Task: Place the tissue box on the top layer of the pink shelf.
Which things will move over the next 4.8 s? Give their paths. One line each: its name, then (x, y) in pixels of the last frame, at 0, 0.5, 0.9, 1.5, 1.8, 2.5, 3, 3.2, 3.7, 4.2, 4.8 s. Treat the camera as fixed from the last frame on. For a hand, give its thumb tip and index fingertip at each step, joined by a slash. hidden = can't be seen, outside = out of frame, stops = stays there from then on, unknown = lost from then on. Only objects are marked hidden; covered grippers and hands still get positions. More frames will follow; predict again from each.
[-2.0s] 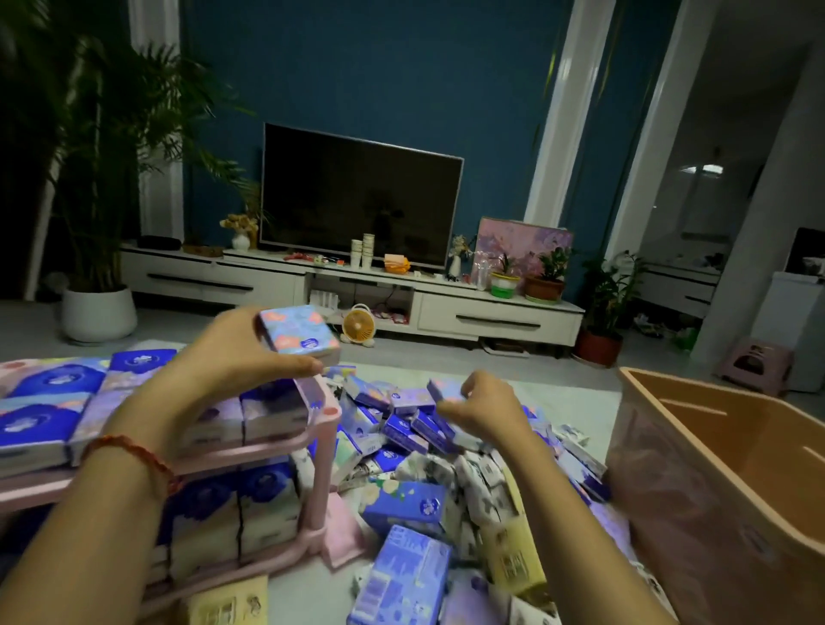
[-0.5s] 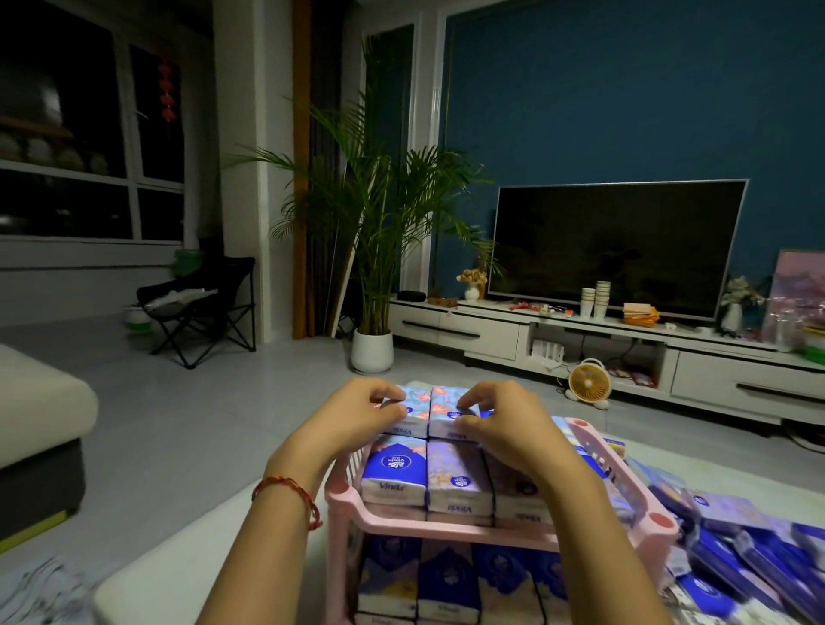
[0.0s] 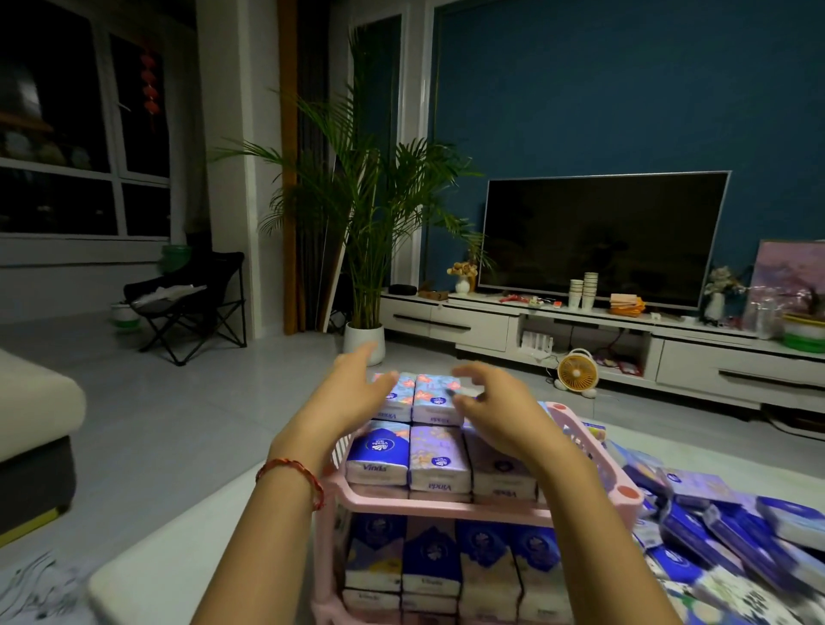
light blue floral tissue pack: hidden hidden hidden hidden hidden (608, 398) (500, 390) (487, 404) (490, 399) (486, 398) (486, 406)
lavender tissue pack: hidden hidden hidden hidden hidden (653, 372) (529, 360) (503, 374) (539, 404) (538, 407) (536, 412)
left hand: (394, 366)/(378, 340) (817, 455)/(781, 456) outside (720, 560)/(708, 552) (756, 583)/(742, 572) (462, 344)/(473, 334) (407, 370)/(421, 356) (422, 379)/(436, 367) (418, 382)/(432, 374) (437, 391)/(440, 372) (440, 396)/(438, 374)
right hand: (456, 383)/(449, 359) (733, 477)/(714, 481) outside (768, 575)/(760, 527) (766, 558)/(761, 523) (646, 388)/(649, 394) (527, 375)/(524, 372) (508, 369)/(506, 384) (561, 395)/(562, 413) (494, 384)/(490, 366) (530, 415)/(514, 371)

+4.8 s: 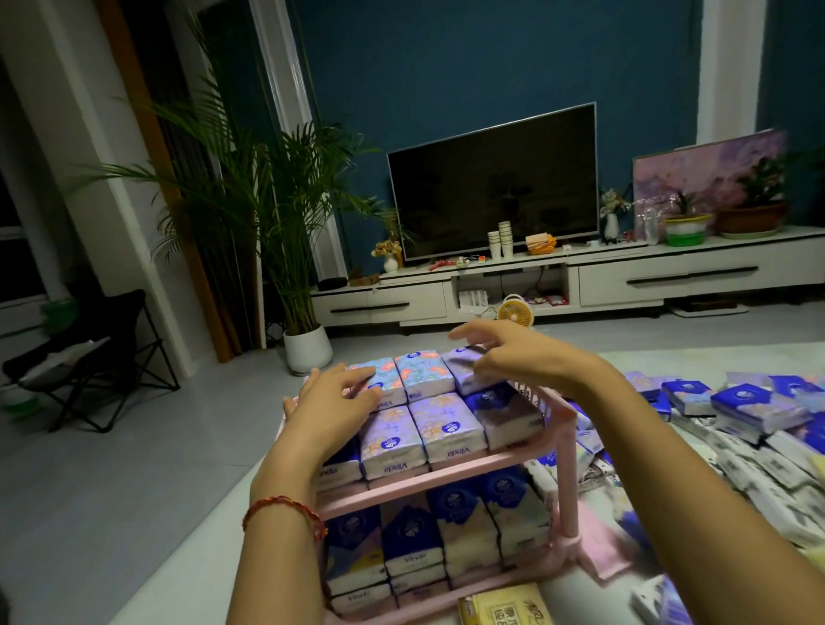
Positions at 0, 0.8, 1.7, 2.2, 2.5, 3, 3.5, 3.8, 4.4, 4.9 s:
blue and yellow tissue pack: hidden hidden hidden hidden hidden hidden outside (754, 309) (316, 395) (324, 444)
lavender tissue pack: hidden hidden hidden hidden hidden hidden outside (789, 371) (420, 393) (417, 427)
left hand: (377, 380)/(371, 358) (343, 349)/(355, 345) (358, 375)/(353, 352) (729, 390)/(723, 378) (815, 451)/(789, 457) outside outside (749, 350)/(718, 315) (334, 415)/(286, 415) (366, 448)/(323, 425)
right hand: (464, 372)/(441, 335) (447, 347)/(437, 321) (470, 316)/(465, 336) (731, 368)/(719, 368) outside outside outside (748, 334)/(727, 337) (394, 375)/(419, 351) (390, 421)/(393, 376)

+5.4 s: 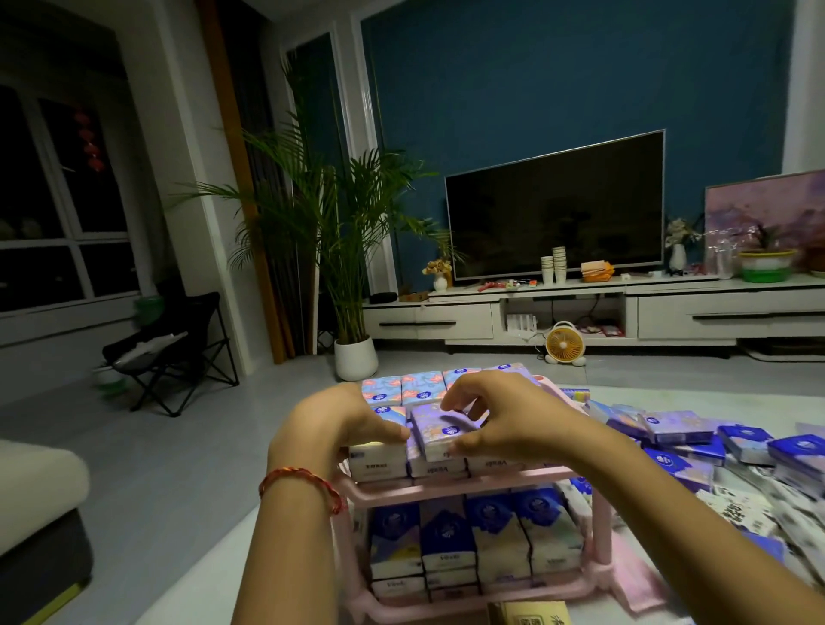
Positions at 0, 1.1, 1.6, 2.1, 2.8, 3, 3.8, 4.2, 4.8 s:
lavender tissue pack: outside outside outside outside outside outside (490, 406) (493, 418) (484, 424)
sky blue tissue pack: hidden hidden hidden outside outside outside (564, 394) (550, 414) (543, 413)
left hand: (408, 430)/(379, 425) (392, 439)/(367, 416) (708, 433)/(672, 432) outside outside outside (517, 415)/(489, 358) (499, 437)/(496, 390) (389, 368)/(381, 358)
right hand: (443, 436)/(432, 399) (429, 432)/(426, 404) (687, 378)/(686, 380) outside outside outside (570, 383)/(566, 367) (548, 394)/(574, 411) (542, 407)/(553, 402)

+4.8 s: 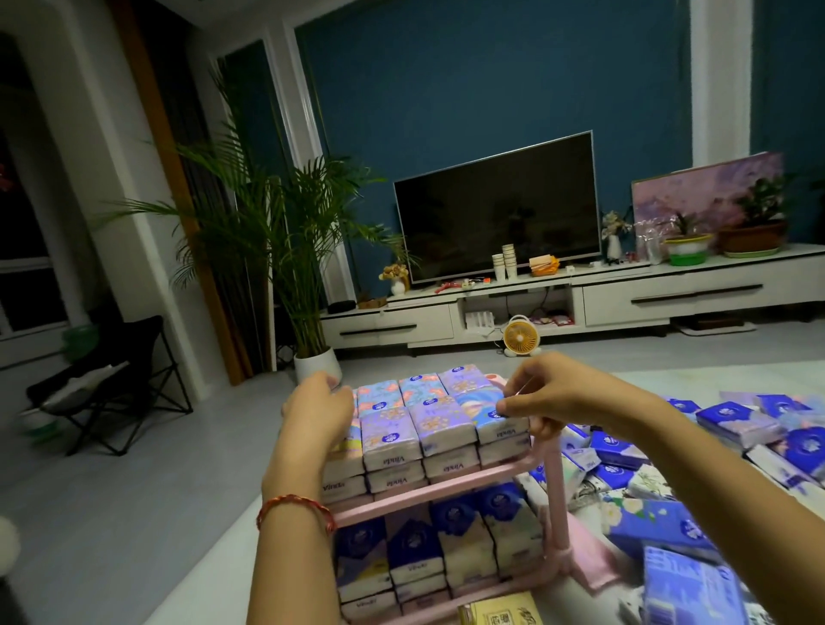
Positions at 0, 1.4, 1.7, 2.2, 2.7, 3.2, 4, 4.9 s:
lavender tissue pack: outside outside outside outside (685, 468) (661, 423) (538, 393) (324, 401)
yellow and white tissue pack: hidden hidden hidden hidden hidden hidden (757, 422) (380, 380)
left hand: (341, 384)/(334, 374) outside/(819, 531) outside outside (713, 479)/(653, 436) (714, 467)/(697, 435) (567, 403)/(550, 390) (334, 405)/(327, 389)
right hand: (491, 407)/(502, 401) (768, 440)/(746, 424) outside outside (819, 529)/(774, 477) (815, 458)/(770, 439) (773, 414)/(758, 387) (386, 383)/(370, 364)

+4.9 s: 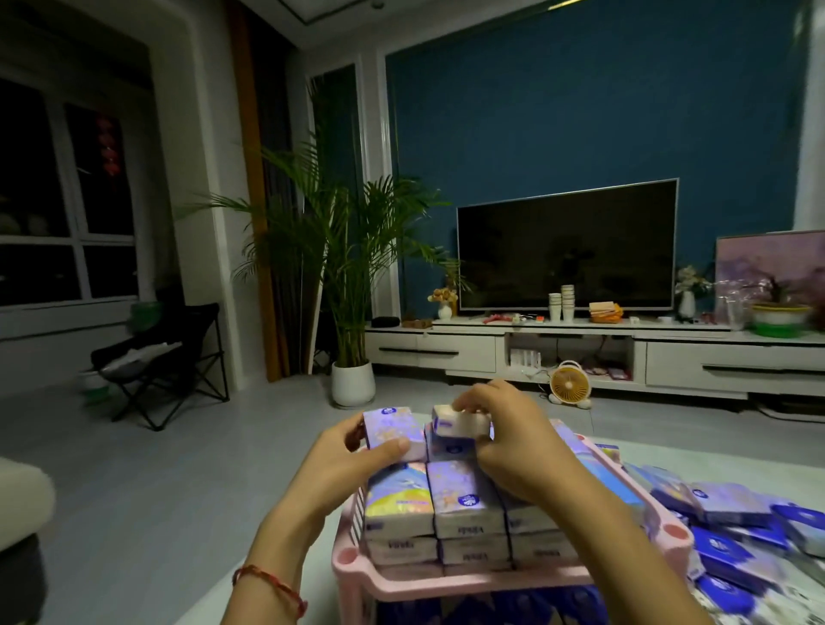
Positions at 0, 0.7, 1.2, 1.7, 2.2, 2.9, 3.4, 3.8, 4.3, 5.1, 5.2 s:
dark blue and pink tissue pack: hidden hidden hidden outside outside (738, 443) (536, 382) (499, 386) (424, 386) (504, 387) (541, 385)
lavender tissue pack: hidden hidden hidden hidden hidden outside (623, 413) (557, 411) (513, 424) (525, 430) (525, 430)
left hand: (406, 440)/(400, 419) (398, 415)/(393, 420) (494, 344)/(497, 352) outside outside outside/(745, 358) (580, 424)/(511, 328) (551, 424)/(474, 339) (454, 403)/(398, 356) (524, 420)/(445, 347) (490, 405)/(433, 351)
right hand: (468, 425)/(450, 398) (468, 422)/(445, 409) (625, 379)/(604, 364) outside outside outside/(775, 423) (611, 384)/(591, 388) (562, 381)/(546, 370) (510, 392)/(517, 401) (531, 379)/(524, 369) (569, 379)/(565, 374)

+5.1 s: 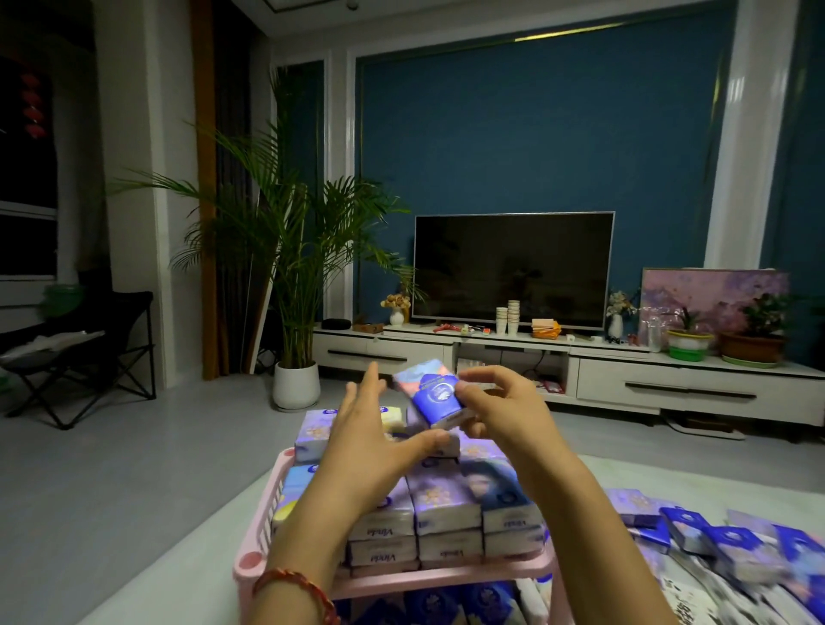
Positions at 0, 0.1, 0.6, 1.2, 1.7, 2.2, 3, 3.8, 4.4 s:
lavender tissue pack: (316, 433) (316, 433) (340, 423) hidden hidden (346, 443) hidden hidden hidden
yellow and white tissue pack: (391, 419) (391, 419) (391, 419) (381, 431) (390, 436) stops
dark blue and pink tissue pack: (432, 393) (468, 393) (475, 429) (461, 433) (478, 433) stops
lavender tissue pack: (442, 441) (442, 441) (442, 441) (426, 431) stops
lavender tissue pack: hidden hidden hidden hidden hidden hidden outside (806, 622) (792, 541)
left hand: (444, 426)/(376, 352) (414, 410)/(365, 354) (354, 407)/(342, 385) (370, 428)/(362, 401) (411, 383)/(405, 362) (737, 541)/(694, 527) outside/(763, 554) outside/(769, 547) outside/(761, 467)
right hand: (456, 386)/(450, 377) (491, 388)/(488, 383) (491, 406)/(495, 411) (428, 435)/(427, 408) (546, 370)/(539, 361) (823, 550)/(807, 553) outside outside outside

